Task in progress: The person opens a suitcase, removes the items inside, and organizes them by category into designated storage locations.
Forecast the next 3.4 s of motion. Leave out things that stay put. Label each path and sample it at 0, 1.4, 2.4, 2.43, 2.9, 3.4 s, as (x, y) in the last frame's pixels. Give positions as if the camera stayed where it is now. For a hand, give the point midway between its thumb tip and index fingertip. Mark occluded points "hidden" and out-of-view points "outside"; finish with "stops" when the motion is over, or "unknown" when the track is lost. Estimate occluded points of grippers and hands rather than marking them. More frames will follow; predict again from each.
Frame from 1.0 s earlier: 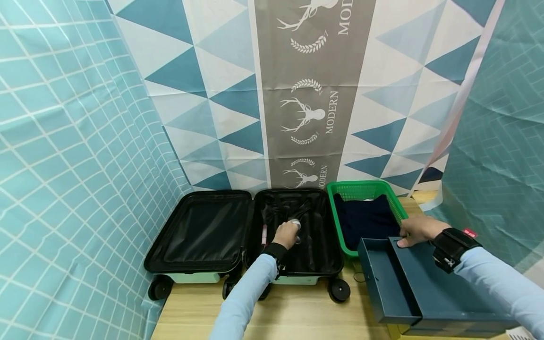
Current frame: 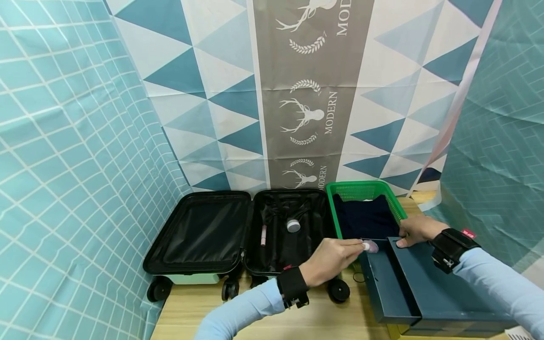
small clear bottle with white cap: (370, 246) (393, 277) (399, 279) (399, 279) hidden hidden
blue drawer: (388, 280) (388, 280) (394, 281) (395, 281) (400, 281) (402, 280)
left hand: (361, 253) (390, 279) (381, 277) (382, 277) (390, 280) (376, 292)

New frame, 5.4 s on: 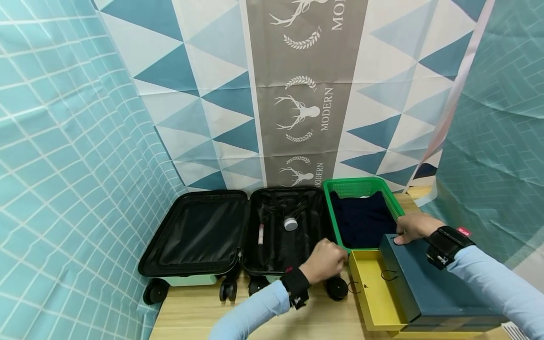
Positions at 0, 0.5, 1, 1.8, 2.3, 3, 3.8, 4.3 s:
round white-lidded jar: (291, 224) (291, 224) (292, 221) (296, 224) (297, 225) hidden hidden (331, 231)
left hand: (340, 261) (306, 231) (292, 235) (296, 236) (297, 237) (297, 240) (299, 227) (332, 233)

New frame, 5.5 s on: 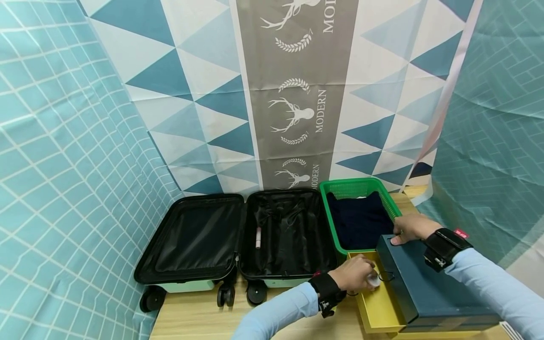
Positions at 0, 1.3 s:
left hand: (373, 287) (351, 278)

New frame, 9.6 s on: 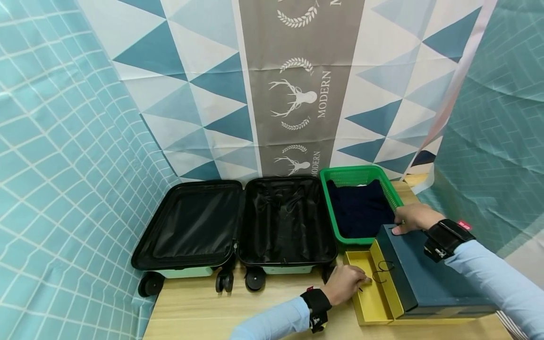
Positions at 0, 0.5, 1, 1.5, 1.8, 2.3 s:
yellow bottom drawer: (368, 289) (368, 289) (369, 288) (369, 288) (375, 288) (380, 287)
left hand: (365, 284) (370, 288) (361, 283) (353, 290) (364, 292) (376, 298)

